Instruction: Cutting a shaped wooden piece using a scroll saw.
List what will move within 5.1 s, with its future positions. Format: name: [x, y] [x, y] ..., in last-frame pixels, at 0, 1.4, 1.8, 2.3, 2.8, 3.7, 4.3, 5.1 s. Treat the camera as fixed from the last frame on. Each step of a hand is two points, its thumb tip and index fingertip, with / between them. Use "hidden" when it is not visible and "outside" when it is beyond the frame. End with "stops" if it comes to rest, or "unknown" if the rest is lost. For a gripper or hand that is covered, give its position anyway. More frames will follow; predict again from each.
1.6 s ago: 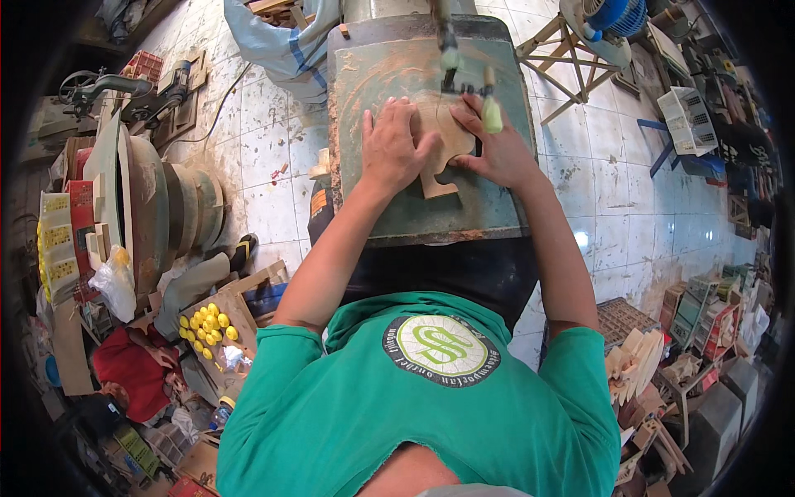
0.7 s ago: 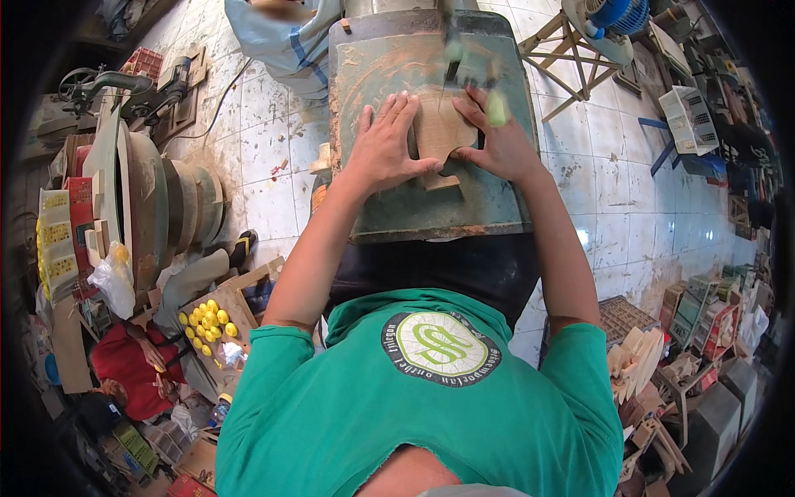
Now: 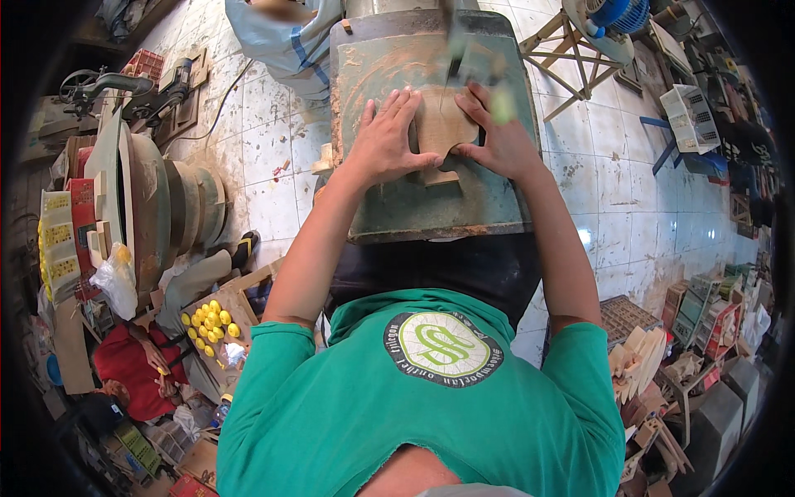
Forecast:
shaped wooden piece: [441, 128] [441, 121] [441, 118] [441, 118] [441, 114] [441, 113] [438, 114] [433, 109]
right hand: [454, 150]/[457, 97] [457, 141]/[458, 92] [452, 141]/[456, 90] [454, 142]/[457, 91] [453, 139]/[459, 90] [457, 132]/[455, 87] [435, 164]/[457, 109] [449, 156]/[457, 103]

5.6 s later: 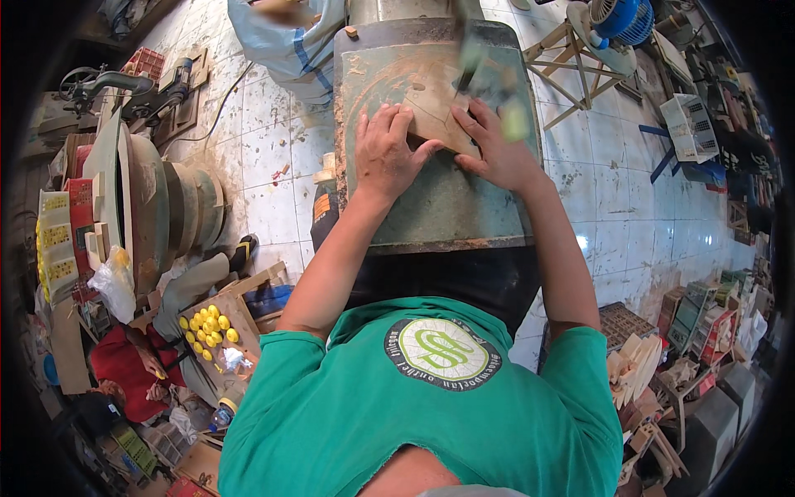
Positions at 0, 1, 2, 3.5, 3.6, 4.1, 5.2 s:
shaped wooden piece: [437, 114] [429, 113] [440, 109] [409, 130] [407, 131] [434, 110] [420, 109]
blue cartoon desk fan: [621, 17] [621, 17] [621, 17] [619, 25] [626, 41] [648, 138] [622, 224]
round wooden stool: [580, 60] [580, 60] [580, 60] [586, 71] [587, 86] [589, 172] [580, 242]
left hand: [435, 144]/[409, 113] [441, 145]/[403, 130] [441, 141]/[413, 111] [394, 161]/[377, 127] [398, 155]/[382, 123] [427, 136]/[404, 102] [408, 128]/[391, 96]
right hand: [461, 156]/[454, 105] [471, 157]/[450, 130] [464, 155]/[460, 126] [607, 79]/[600, 83] [612, 99]/[604, 101] [618, 198]/[611, 192] [601, 285]/[588, 286]

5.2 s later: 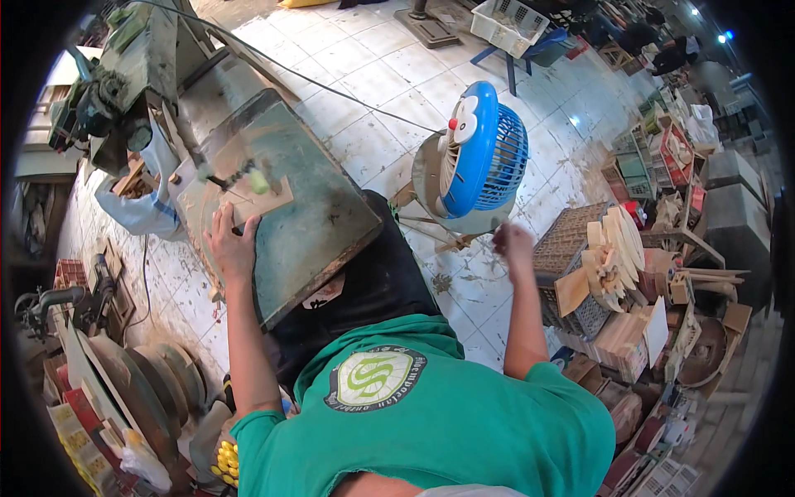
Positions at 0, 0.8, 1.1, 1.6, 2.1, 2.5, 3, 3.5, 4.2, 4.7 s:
shaped wooden piece: [252, 198] [257, 191] [260, 190] [258, 194] [260, 194] [257, 193] [257, 194] [260, 189] [264, 193] [268, 190]
blue cartoon desk fan: [482, 152] [497, 151] [504, 149] [473, 154] stops
left hand: [253, 218]/[227, 203] [263, 214]/[235, 201] [268, 211]/[238, 198] [268, 214]/[238, 200] [269, 211]/[238, 196] [267, 212]/[237, 197] [265, 211]/[237, 191] [267, 214]/[238, 198] [280, 214]/[237, 192] [278, 217]/[241, 186]
right hand: [504, 215]/[496, 224] [542, 171]/[533, 174] [517, 187]/[509, 184] [575, 215]/[559, 227] [292, 205]/[271, 184] [292, 207]/[273, 190] [292, 212]/[272, 191] [287, 217]/[271, 193] [293, 229]/[271, 194] [295, 235]/[271, 190]

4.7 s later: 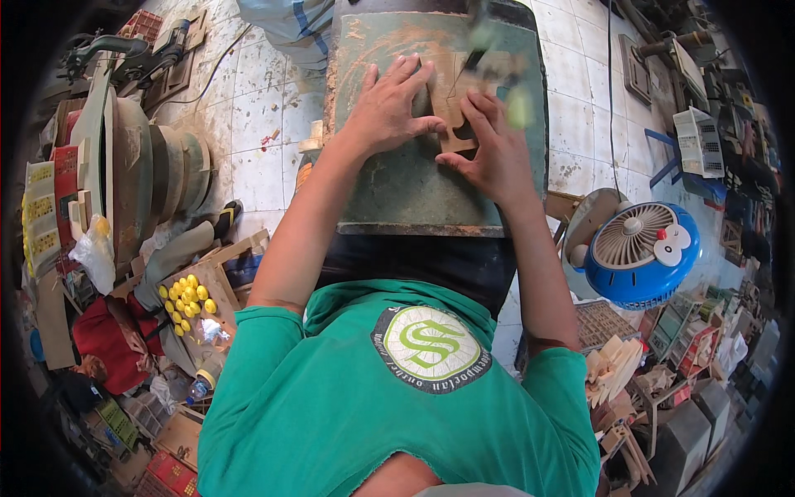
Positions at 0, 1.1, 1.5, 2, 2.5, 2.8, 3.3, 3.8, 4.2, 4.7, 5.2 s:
left hand: [440, 125]/[427, 63] [437, 123]/[429, 74] [436, 119]/[432, 70] [442, 128]/[435, 70] [438, 128]/[448, 74] [433, 125]/[449, 75] [430, 118]/[429, 87] [428, 110]/[430, 82] [426, 107]/[431, 78] [426, 104]/[435, 78] [428, 103]/[438, 76]
right hand: [445, 158]/[465, 100] [441, 159]/[464, 104] [438, 155]/[464, 103] [448, 159]/[463, 112] [475, 142]/[467, 101] [469, 139]/[463, 106] [464, 142]/[468, 105] stops

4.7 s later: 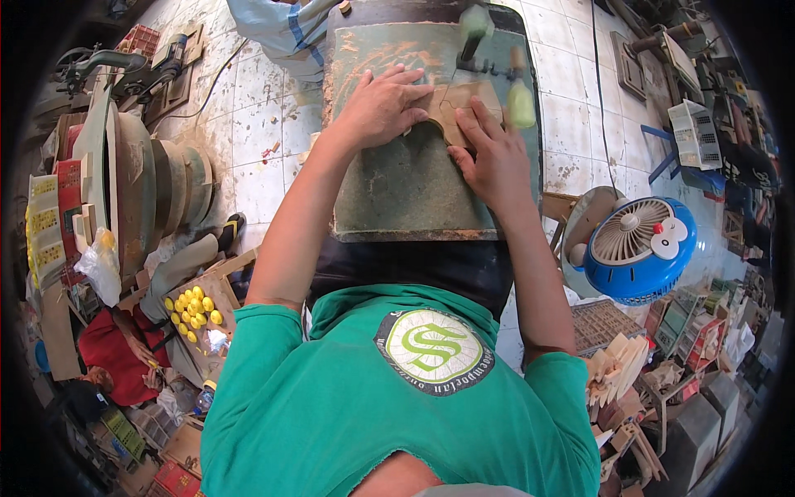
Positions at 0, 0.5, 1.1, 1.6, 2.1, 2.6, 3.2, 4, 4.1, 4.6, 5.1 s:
shaped wooden piece: [453, 108] [455, 108] [454, 109] [457, 108] [453, 113] [455, 124] [452, 132] [444, 130] [444, 130] [439, 131] [436, 130]
left hand: [422, 113]/[429, 87] [423, 111]/[432, 85] [421, 106]/[435, 83] [426, 105]/[431, 81] [447, 138]/[421, 86] [441, 138]/[427, 84] [437, 137]/[434, 82] [429, 141]/[429, 100] [432, 155]/[424, 116] [431, 180]/[419, 118] [420, 177]/[419, 112]
right hand: [457, 150]/[461, 111] [455, 146]/[461, 110] [451, 144]/[460, 109] [448, 144]/[460, 110] [452, 158]/[461, 115] [449, 164]/[465, 116] [464, 190]/[465, 122] [452, 186]/[460, 131] [452, 185]/[459, 133] [455, 175]/[457, 130] [448, 172]/[456, 127]

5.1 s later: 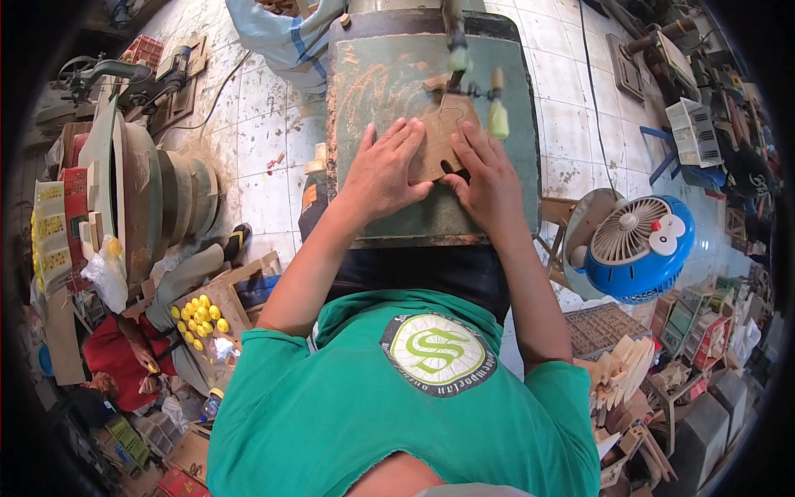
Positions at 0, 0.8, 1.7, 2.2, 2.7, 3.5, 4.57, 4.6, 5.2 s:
shaped wooden piece: [436, 139] [435, 134] [433, 130] [434, 128] [434, 127] [435, 125] [440, 121] stops
right hand: [449, 180]/[455, 136] [441, 177]/[454, 136] [438, 170]/[453, 132] [441, 169]/[453, 129] [444, 167]/[452, 124] [450, 162]/[453, 121] [426, 176]/[461, 120] [426, 175]/[460, 119] [435, 172]/[457, 113]

